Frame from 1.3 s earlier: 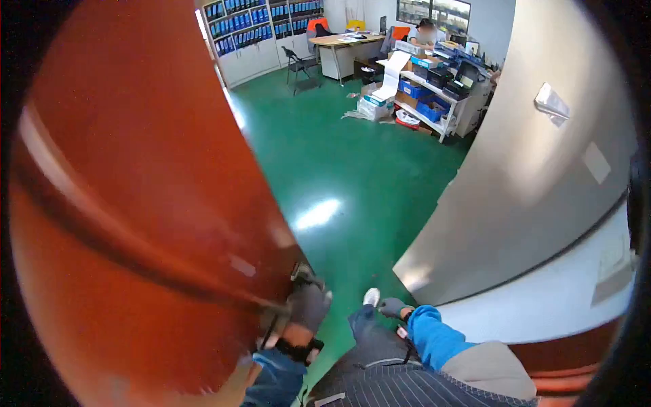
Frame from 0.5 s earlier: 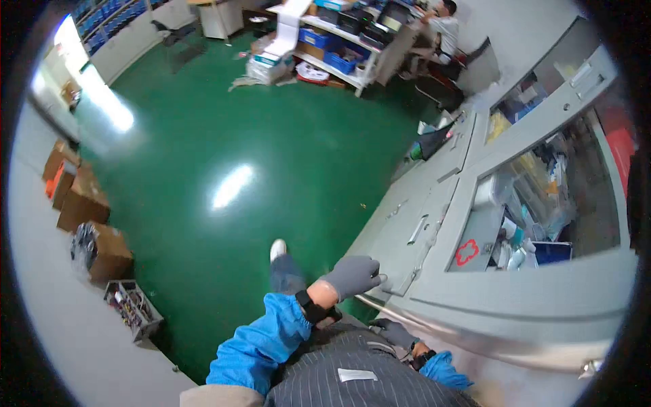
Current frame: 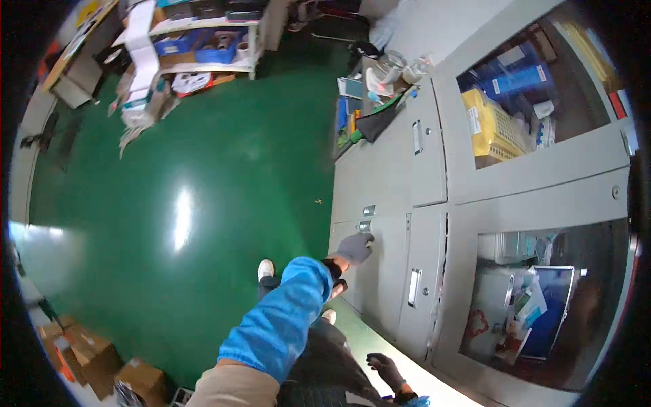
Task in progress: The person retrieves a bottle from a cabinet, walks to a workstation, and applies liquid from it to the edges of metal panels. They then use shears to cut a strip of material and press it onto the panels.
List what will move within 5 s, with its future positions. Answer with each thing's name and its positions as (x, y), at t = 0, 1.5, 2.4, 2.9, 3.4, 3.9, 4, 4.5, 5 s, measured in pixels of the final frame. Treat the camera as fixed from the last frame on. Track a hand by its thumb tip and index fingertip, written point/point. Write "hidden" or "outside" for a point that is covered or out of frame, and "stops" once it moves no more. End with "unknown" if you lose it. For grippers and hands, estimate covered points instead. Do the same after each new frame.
grey metal cabinet door: (368, 267) (310, 288) (312, 283) (314, 284) (316, 287) (321, 284) stops
clear plastic bag: hidden (390, 247) (390, 248) (390, 255) (383, 261) (387, 266) stops
left hand: (373, 249)/(373, 241) (274, 301)/(277, 295) (272, 302)/(279, 298) (274, 300)/(278, 296) (270, 304)/(275, 301) (275, 300)/(277, 299) (274, 301)/(276, 299) (273, 301)/(275, 300) (276, 303)/(280, 295)
right hand: (371, 359)/(367, 357) (360, 261)/(361, 257) (359, 249)/(360, 244) (371, 245)/(375, 240) (392, 253)/(396, 253) (392, 252)/(396, 250) (393, 251)/(397, 250) (394, 254)/(397, 253) (398, 262)/(402, 261)

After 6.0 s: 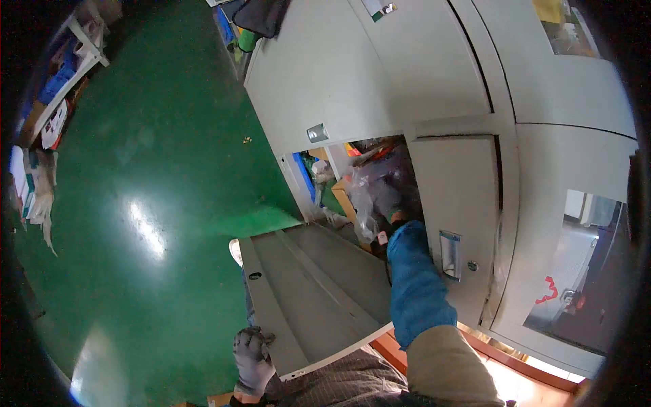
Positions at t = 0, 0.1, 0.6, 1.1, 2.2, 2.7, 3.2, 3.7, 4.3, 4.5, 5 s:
grey metal cabinet door: (312, 295) (312, 296) (315, 294) (370, 245) hidden hidden hidden hidden hidden hidden hidden
white glue bottle with red label: hidden hidden hidden (388, 358) (487, 328) (454, 307) (470, 294) (458, 309) (476, 276) (484, 263) (490, 249)
left hand: (274, 347)/(269, 338) (274, 347)/(269, 338) (266, 334)/(265, 329) (321, 220)/(293, 184) (457, 264)/(451, 244) (495, 263)/(491, 253) (509, 267)/(506, 260) (515, 264)/(512, 256) (516, 245)/(513, 237) (521, 234)/(518, 226) (527, 221)/(524, 215)
right hand: (368, 186)/(367, 180) (376, 198)/(376, 192) (380, 190)/(384, 186) (389, 378)/(388, 352) (487, 329)/(487, 323) (454, 304)/(451, 305) (471, 293)/(467, 292) (460, 308)/(455, 308) (478, 275)/(473, 277) (486, 262)/(482, 263) (490, 249)/(488, 249)

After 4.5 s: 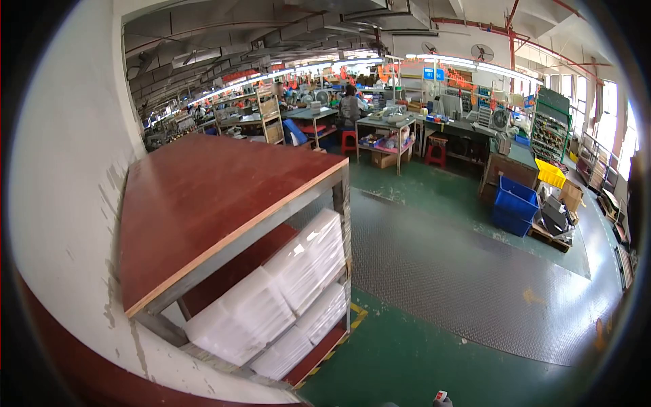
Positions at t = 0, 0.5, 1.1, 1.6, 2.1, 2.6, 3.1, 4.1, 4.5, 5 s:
white glue bottle with red label: (440, 397) (470, 358) (483, 314) (471, 250) (467, 200) (462, 165) (456, 139) (452, 118) (456, 115) (460, 121)
white glue bottle with orange cap: hidden hidden hidden hidden hidden hidden hidden (461, 122) (460, 117) (480, 154)
left hand: (331, 360)/(331, 351) (393, 316)/(390, 310) (402, 286)/(397, 285) (395, 248)/(392, 249) unknown
right hand: (439, 394)/(435, 398) (466, 360)/(466, 361) (481, 315)/(481, 318) (469, 254)/(470, 255) unknown

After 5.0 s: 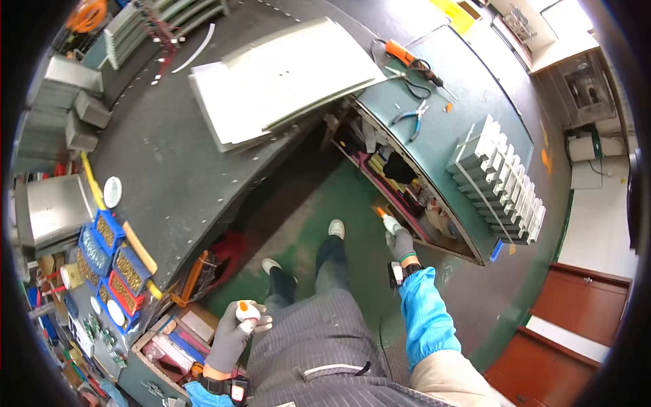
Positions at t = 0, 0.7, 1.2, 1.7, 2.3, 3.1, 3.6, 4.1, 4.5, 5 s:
white glue bottle with red label: (247, 314) (341, 231) (305, 199) (252, 151) (323, 117) (352, 147) (337, 145) (341, 172) (311, 215) (327, 210)
white glue bottle with orange cap: (391, 223) (388, 198) hidden hidden hidden hidden hidden hidden hidden hidden
orange bottle cap: (243, 305) (328, 226) (282, 207) (239, 128) (336, 91) (415, 112) (444, 123) (391, 201) hidden hidden
black-handled shears: (410, 80) (410, 80) (410, 80) (402, 74) (428, 98) (438, 120) stops
left hand: (253, 319)/(252, 303) (351, 234)/(342, 228) (319, 207)/(309, 189) (264, 149)/(260, 138) (352, 129)/(336, 113) (366, 166)/(363, 148) (360, 168)/(347, 156) (358, 190)/(354, 170) (320, 226)/(319, 211) (336, 221)/(335, 208)
right hand: (393, 226)/(390, 222) (391, 195)/(389, 190) (400, 110)/(408, 102) (414, 81)/(405, 61) (428, 105)/(432, 100) (380, 119)/(384, 135) (448, 128)/(435, 127) (393, 203)/(386, 205) (382, 242)/(381, 244) (383, 223)/(380, 222)

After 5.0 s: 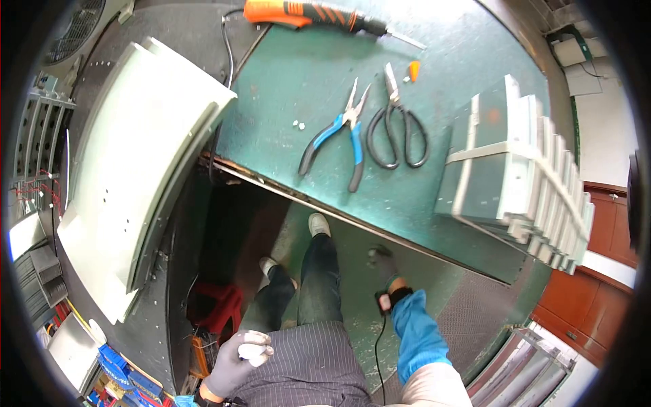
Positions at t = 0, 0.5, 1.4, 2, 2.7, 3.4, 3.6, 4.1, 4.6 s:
white glue bottle with red label: (251, 351) outside outside outside outside outside outside outside outside
black-handled shears: (396, 122) (394, 108) outside outside outside outside outside (444, 402) (364, 237)
left hand: (268, 358)/(260, 344) outside/(217, 400) outside outside outside outside outside outside outside
right hand: (369, 253)/(366, 251) (392, 150)/(413, 118) outside outside outside outside outside outside (358, 331)/(390, 283)

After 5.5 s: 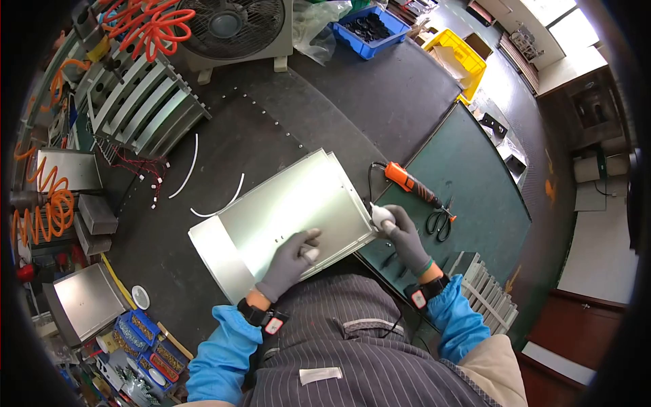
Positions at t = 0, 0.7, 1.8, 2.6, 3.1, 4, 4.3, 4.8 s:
white glue bottle with red label: (382, 217) (351, 166) (368, 187) (380, 213) (382, 215) (375, 203) stops
left hand: (316, 253)/(318, 230) (242, 251)/(237, 236) (208, 254)/(196, 242) (210, 255)/(203, 244) stops
right hand: (384, 225)/(379, 212) (356, 170)/(350, 162) (371, 190)/(366, 184) (382, 216)/(381, 208) (385, 219)/(384, 210) (379, 206)/(374, 200) stops

